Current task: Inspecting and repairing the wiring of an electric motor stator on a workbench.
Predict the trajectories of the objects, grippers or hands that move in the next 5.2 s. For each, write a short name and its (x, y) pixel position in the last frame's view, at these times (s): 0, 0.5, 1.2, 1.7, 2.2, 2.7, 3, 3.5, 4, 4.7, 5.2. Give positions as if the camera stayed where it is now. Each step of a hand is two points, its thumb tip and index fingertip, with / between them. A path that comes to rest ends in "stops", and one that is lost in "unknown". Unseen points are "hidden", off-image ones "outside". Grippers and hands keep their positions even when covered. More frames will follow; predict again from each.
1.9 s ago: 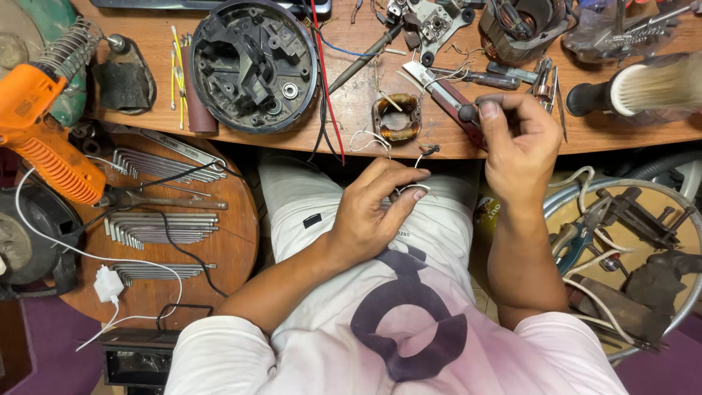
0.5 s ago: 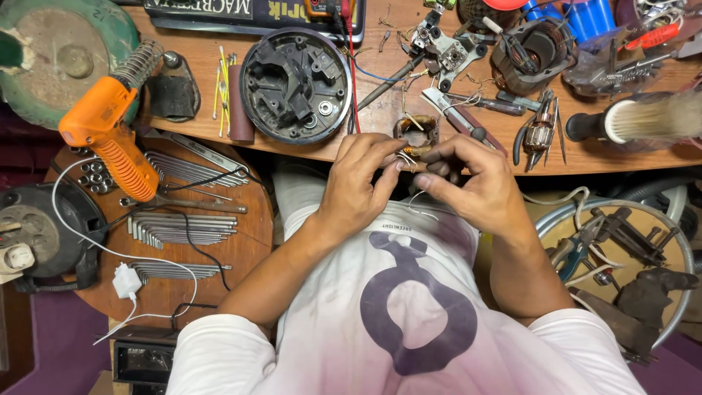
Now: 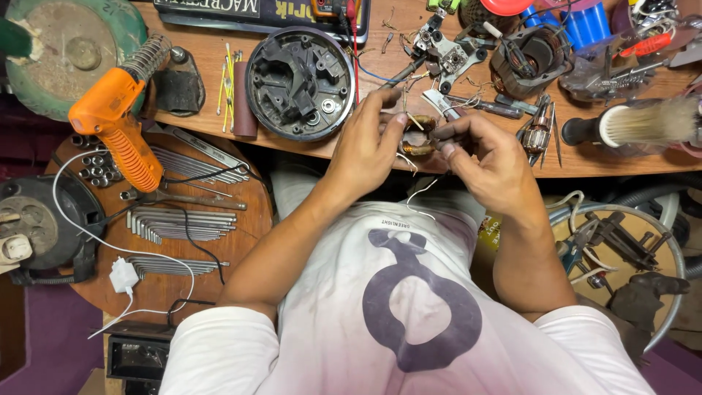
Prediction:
short blue wire: (376, 76) (376, 76) (376, 76) (389, 62) (413, 57) (431, 74) (406, 68) (418, 97) (406, 76) stops
left hand: (403, 115)/(400, 92) (390, 108)/(384, 83) (395, 124)/(394, 97) (409, 102)/(411, 95) (431, 101)/(429, 87) (437, 100)/(440, 90) (430, 97)/(432, 92) (435, 97)/(442, 91) (427, 96)/(433, 85) stops
right hand: (446, 144)/(439, 131) (432, 136)/(428, 126) (404, 119)/(407, 110) (423, 121)/(428, 115) (422, 131)/(426, 122) (451, 101)/(448, 105) (442, 106)/(441, 106) (443, 107)/(440, 112) (441, 107)/(438, 103) (436, 113)/(441, 106) (436, 109)/(441, 99)

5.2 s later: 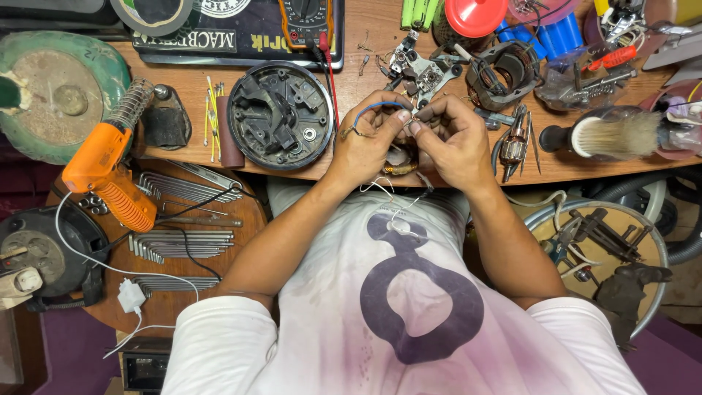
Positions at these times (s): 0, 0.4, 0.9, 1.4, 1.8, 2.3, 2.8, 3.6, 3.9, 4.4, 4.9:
short blue wire: (375, 105) (374, 100) (375, 101) (375, 101) (374, 104) (369, 97) (371, 70) (375, 94) (368, 87) stops
left hand: (406, 113)/(410, 103) (403, 111)/(407, 101) (404, 110)/(410, 101) (405, 111)/(410, 101) (404, 113)/(408, 105) (402, 108)/(406, 99) (384, 104)/(387, 90) (376, 124)/(386, 117) (390, 139)/(391, 121) (384, 122)/(382, 116) (384, 119)/(382, 115)
right hand: (416, 127)/(420, 117) (417, 129)/(426, 119) (418, 118)/(421, 118) (424, 124)/(416, 125) (419, 122)/(420, 125) (422, 120)/(421, 118) (423, 82)/(423, 89) (417, 98)/(433, 107) (423, 111)/(420, 103) (398, 144)/(405, 138) (400, 145)/(406, 139)

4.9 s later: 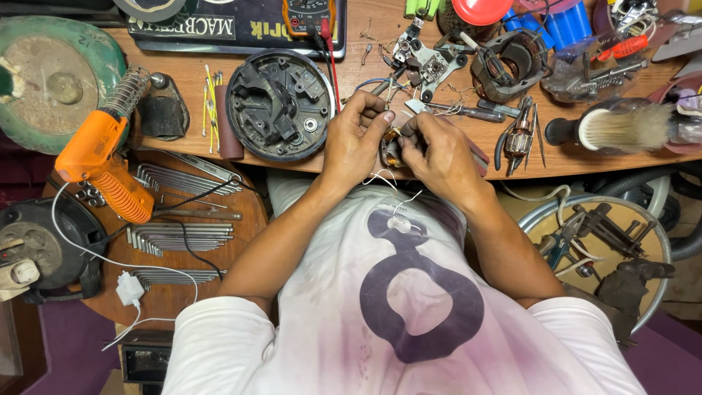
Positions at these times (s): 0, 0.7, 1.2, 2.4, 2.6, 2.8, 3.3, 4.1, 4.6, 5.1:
left hand: (388, 114)/(386, 110) (389, 122)/(388, 115) (387, 123)/(388, 110) (387, 118)/(389, 107) (388, 120)/(387, 106) (387, 119)/(384, 109) (385, 121)/(382, 108) (393, 124)/(387, 111) (383, 133)/(387, 117) (380, 126)/(383, 115)
right hand: (403, 141)/(410, 135) (400, 146)/(405, 134) (405, 133)/(405, 129) (407, 132)/(407, 129) (406, 131)/(404, 128) (408, 130)/(405, 126) (432, 125)/(423, 111) (433, 127)/(433, 106) (420, 123)/(412, 108) (408, 129)/(407, 122)

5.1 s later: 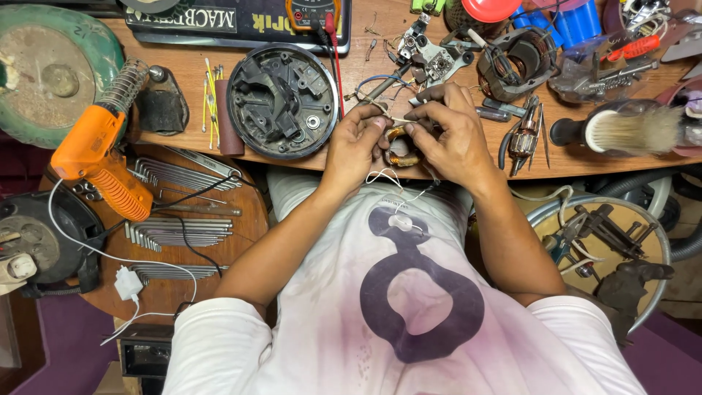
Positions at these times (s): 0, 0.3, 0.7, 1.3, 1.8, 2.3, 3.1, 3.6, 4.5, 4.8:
left hand: (381, 122)/(384, 111) (386, 117)/(388, 109) (388, 117)/(388, 107) (381, 107)/(382, 101) (371, 97)/(373, 90) (389, 112)/(389, 101) (375, 107)/(374, 102) (388, 114)/(384, 102) (381, 113)/(379, 102) (382, 115)/(385, 107)
right hand: (410, 125)/(409, 118) (411, 128)/(410, 120) (396, 126)/(401, 121) (389, 119)/(395, 119) (388, 119)/(395, 119) (391, 123)/(399, 118) (403, 117)/(404, 118) (398, 121)/(405, 114) (401, 124)/(410, 125) (397, 128)/(406, 126)

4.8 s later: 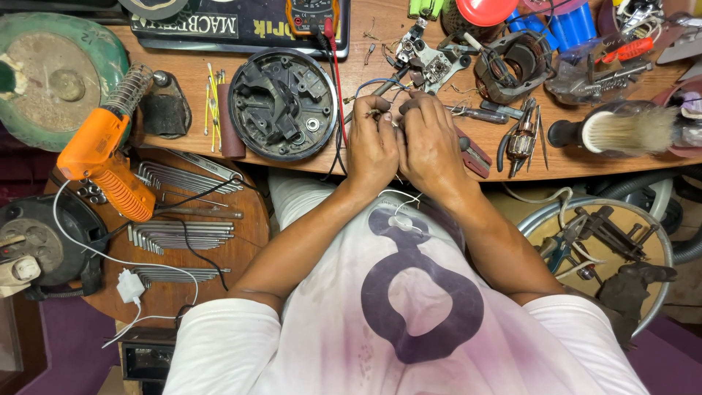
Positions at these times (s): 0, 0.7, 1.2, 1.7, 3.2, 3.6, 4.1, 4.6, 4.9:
small copper-wound stator with white leads: (399, 148) (399, 147) (398, 147) (397, 147) (408, 148) (412, 132) (418, 128) (405, 125) (405, 125)
left hand: (382, 115)/(385, 108) (380, 120)/(385, 113) (381, 116)/(379, 104) (376, 117)/(378, 107) (407, 168)/(399, 128) (406, 151)/(403, 109) (409, 152)/(411, 106) (401, 146)/(396, 102) (405, 146)/(397, 102)
right hand: (397, 128)/(405, 126) (401, 131)/(406, 126) (407, 137)/(411, 131) (402, 126)/(406, 121) (437, 158)/(433, 147) (439, 166)/(447, 144) (434, 154)/(451, 132) (421, 164)/(425, 152) (426, 157)/(429, 149)

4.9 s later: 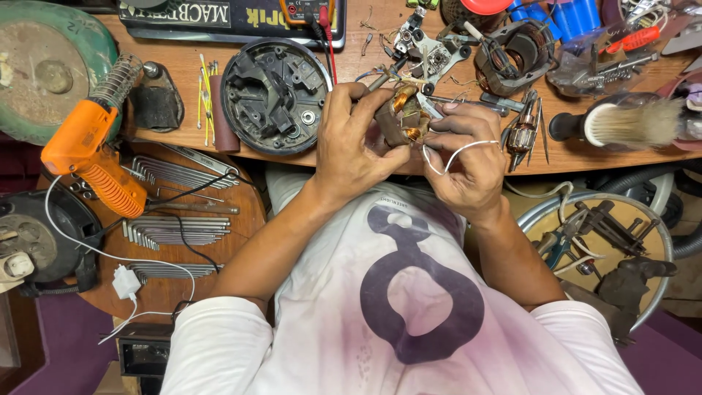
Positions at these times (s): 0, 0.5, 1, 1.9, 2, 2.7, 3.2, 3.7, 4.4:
small copper-wound stator with white leads: (401, 116) (398, 118) (398, 119) (399, 122) (399, 122) (408, 110) (412, 102) (413, 102) (403, 95)
left hand: (402, 138)/(393, 92) (404, 140)/(391, 92) (406, 140)/(391, 95) (408, 142)/(388, 101) (411, 142)/(387, 103) (405, 138)/(402, 85) (406, 126)/(392, 84) (409, 126)/(397, 79) (402, 119)/(381, 75)
right hand: (423, 149)/(427, 141) (416, 138)/(422, 128) (424, 130)/(424, 127) (430, 124)/(432, 123) (430, 124)/(431, 123) (420, 140)/(421, 135) (416, 148)/(420, 123) (423, 154)/(433, 114) (401, 164)/(455, 102)

